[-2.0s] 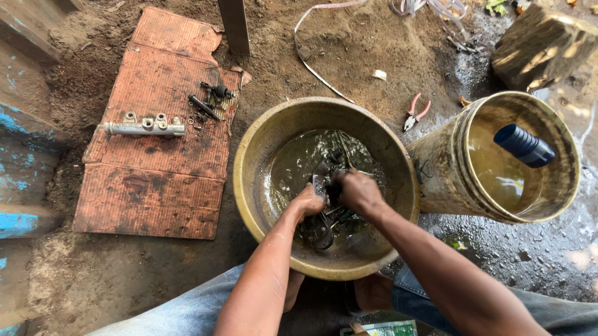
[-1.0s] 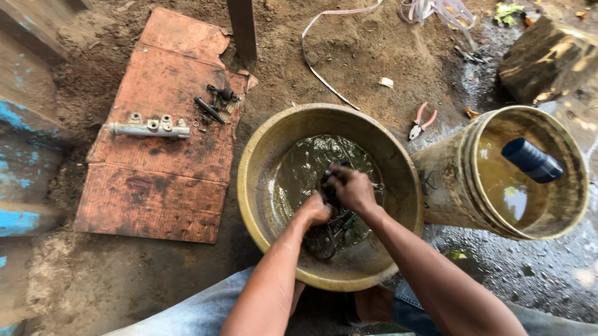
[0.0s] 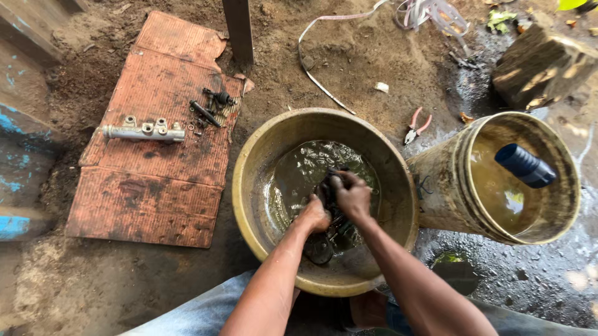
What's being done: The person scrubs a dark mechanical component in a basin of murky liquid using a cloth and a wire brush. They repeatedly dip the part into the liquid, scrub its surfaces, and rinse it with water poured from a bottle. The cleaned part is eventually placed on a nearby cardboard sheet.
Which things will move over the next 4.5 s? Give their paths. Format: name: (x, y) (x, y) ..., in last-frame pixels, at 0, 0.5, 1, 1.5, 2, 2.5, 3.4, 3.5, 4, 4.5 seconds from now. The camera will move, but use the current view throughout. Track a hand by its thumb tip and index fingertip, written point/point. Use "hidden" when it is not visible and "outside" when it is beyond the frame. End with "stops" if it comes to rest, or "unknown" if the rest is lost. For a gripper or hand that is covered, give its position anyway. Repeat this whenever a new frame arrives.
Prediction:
dark metal pedal lever with orange pad: (320, 229) (318, 227) (320, 228) (315, 229) (309, 228) (297, 204) (309, 218) (310, 221) (311, 222) (310, 209)
dark wet cloth rag: (334, 187) (336, 185) (339, 183) (327, 186) (343, 180) (342, 192) (340, 189) (343, 196) (346, 190) (354, 172)
left hand: (322, 217)/(311, 197) (321, 211)/(306, 197) (325, 216)/(312, 199) (322, 211)/(314, 198) (315, 211)/(305, 190) (301, 211)/(309, 184) (325, 221)/(320, 201) (324, 226)/(322, 204) (328, 217)/(325, 198) (318, 205)/(319, 190)
right hand: (336, 182)/(335, 176) (344, 200)/(342, 197) (340, 206)/(339, 202) (329, 192)/(316, 172) (353, 175)/(348, 162) (347, 185)/(338, 181) (342, 179)/(345, 170) (344, 191)/(346, 189) (348, 188)/(348, 174) (358, 152)/(353, 139)

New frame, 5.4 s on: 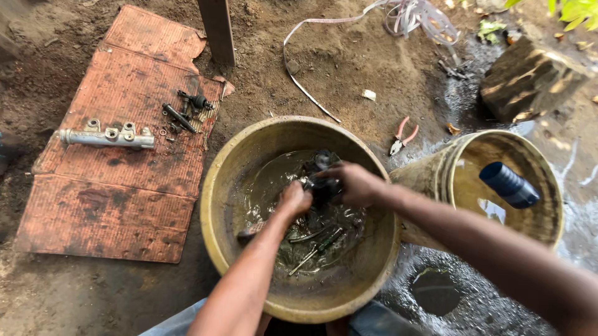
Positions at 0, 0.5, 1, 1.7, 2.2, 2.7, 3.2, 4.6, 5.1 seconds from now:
dark wet cloth rag: (325, 187) (323, 184) (304, 171) (310, 177) (305, 169) (320, 172) (309, 160) (314, 168) (338, 178)
left hand: (307, 195)/(302, 193) (313, 196)/(315, 202) (304, 200)/(299, 203) (304, 196)/(307, 200) (305, 196)/(299, 193) (307, 198)/(301, 197) (311, 196)/(303, 196) (309, 195)/(305, 201) (311, 200)/(309, 201)
right hand: (335, 203)/(313, 174) (315, 182)/(311, 171) (308, 154)/(308, 155) (312, 183)/(307, 171) (306, 157)/(310, 149) (322, 167)/(319, 161) (311, 158)/(315, 147) (315, 174)/(318, 162) (340, 167)/(340, 154)

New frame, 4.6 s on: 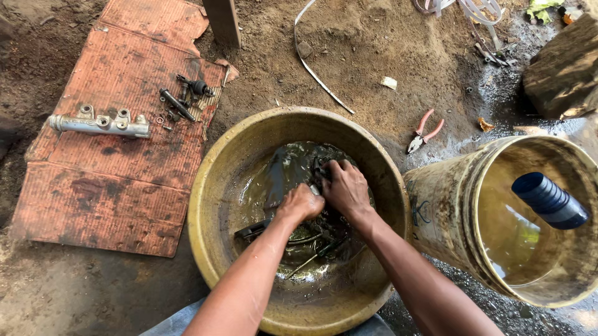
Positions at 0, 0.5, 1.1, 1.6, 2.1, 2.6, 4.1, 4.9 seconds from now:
dark wet cloth rag: (324, 174) (351, 187) (331, 174) (328, 168) (349, 175) (338, 184) (327, 169) (336, 189)
left hand: (317, 202)/(312, 209) (318, 208)/(317, 209) (310, 200)/(290, 174) (303, 198)/(293, 173) (311, 207)/(298, 178) (319, 209)/(303, 180) (313, 207)/(304, 180) (317, 207)/(306, 185)
right hand: (325, 181)/(330, 168) (354, 175)/(355, 160) (323, 186)/(326, 159) (328, 164)/(321, 154) (357, 171)/(345, 160) (332, 197)/(335, 167) (324, 166)/(314, 151) (331, 183)/(341, 172)

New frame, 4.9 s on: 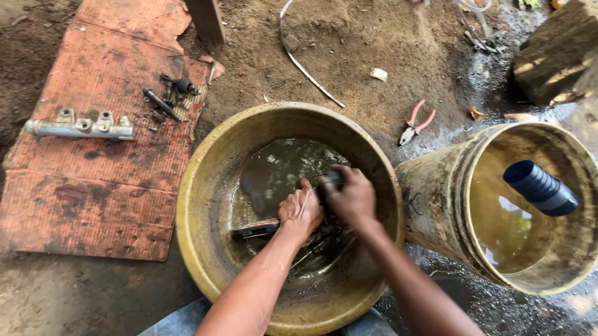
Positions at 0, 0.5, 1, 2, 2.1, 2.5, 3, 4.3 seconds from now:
dark metal pedal lever with orange pad: (284, 218) (287, 216) (285, 216) (285, 212) (284, 212) (283, 213) (284, 214) (284, 205)
dark wet cloth rag: (331, 185) (338, 188) (329, 184) (328, 175) (326, 171) (326, 185) (324, 171) (346, 190)
left hand: (312, 204)/(300, 181) (312, 205)/(299, 178) (315, 198)/(304, 185) (319, 203)/(305, 190) (318, 204)/(304, 191) (318, 200)/(311, 196) (313, 204)/(309, 206) (322, 208)/(306, 174)
right hand: (325, 179)/(335, 167) (348, 173)/(347, 172) (323, 177)/(327, 166) (322, 180)/(325, 161) (321, 169)/(331, 152) (317, 186)/(318, 173) (325, 149)/(334, 154) (346, 192)/(348, 164)

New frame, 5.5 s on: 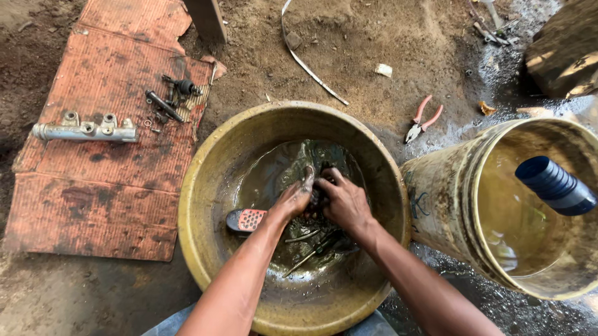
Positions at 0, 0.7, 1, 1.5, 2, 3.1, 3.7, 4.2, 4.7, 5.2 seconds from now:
dark metal pedal lever with orange pad: (278, 210) (272, 204) (277, 202) (276, 203) (291, 206) (284, 214) (292, 218) (284, 223) (285, 227) (286, 213)
dark wet cloth rag: (325, 189) (314, 179) (317, 165) (316, 175) (343, 177) (331, 166) (326, 157) (342, 188) (318, 176) (333, 170)
left hand: (310, 175)/(311, 186) (305, 157)/(318, 174) (302, 152)/(320, 170) (302, 154)/(320, 185) (310, 169)/(317, 196) (315, 172)/(315, 183) (313, 171)/(310, 184) (308, 185)/(301, 181) (308, 179)/(309, 191) (317, 190)/(313, 189)
right hand: (329, 201)/(316, 182) (319, 177)/(313, 161) (319, 163)/(317, 147) (315, 172)/(313, 158) (355, 179)/(351, 165) (336, 155)/(342, 151) (329, 163)/(322, 145) (335, 173)/(340, 170) (327, 171)/(329, 162) (343, 161)/(346, 157)

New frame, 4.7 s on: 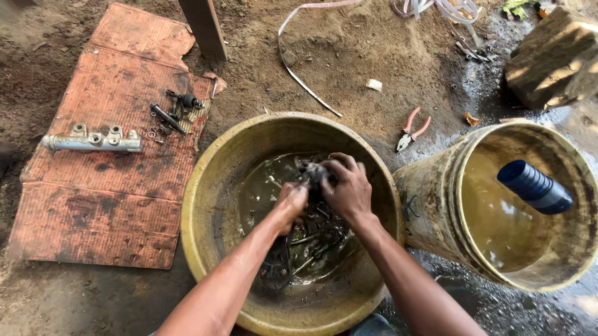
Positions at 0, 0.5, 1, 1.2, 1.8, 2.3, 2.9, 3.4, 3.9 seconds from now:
dark metal pedal lever with orange pad: (286, 230) (286, 215) (269, 209) (266, 211) (274, 219) (282, 224) (277, 218) (273, 219) (280, 228)
dark wet cloth rag: (316, 177) (330, 175) (339, 166) (340, 169) (329, 183) (319, 170) (330, 170) (341, 202) (320, 186)
left hand: (307, 184)/(309, 196) (315, 193)/(312, 193) (298, 192)/(299, 182) (287, 185)/(282, 177) (288, 164)/(293, 182) (307, 176)/(310, 192) (314, 203)/(313, 189) (295, 173)/(293, 178) (301, 177)/(304, 202)
right hand: (324, 173)/(326, 165) (339, 166)/(343, 162) (354, 147)/(348, 143) (362, 157)/(358, 161) (339, 189)/(337, 175) (319, 178)/(326, 161) (344, 158)/(343, 165) (344, 211)/(336, 192) (320, 195)/(310, 173)

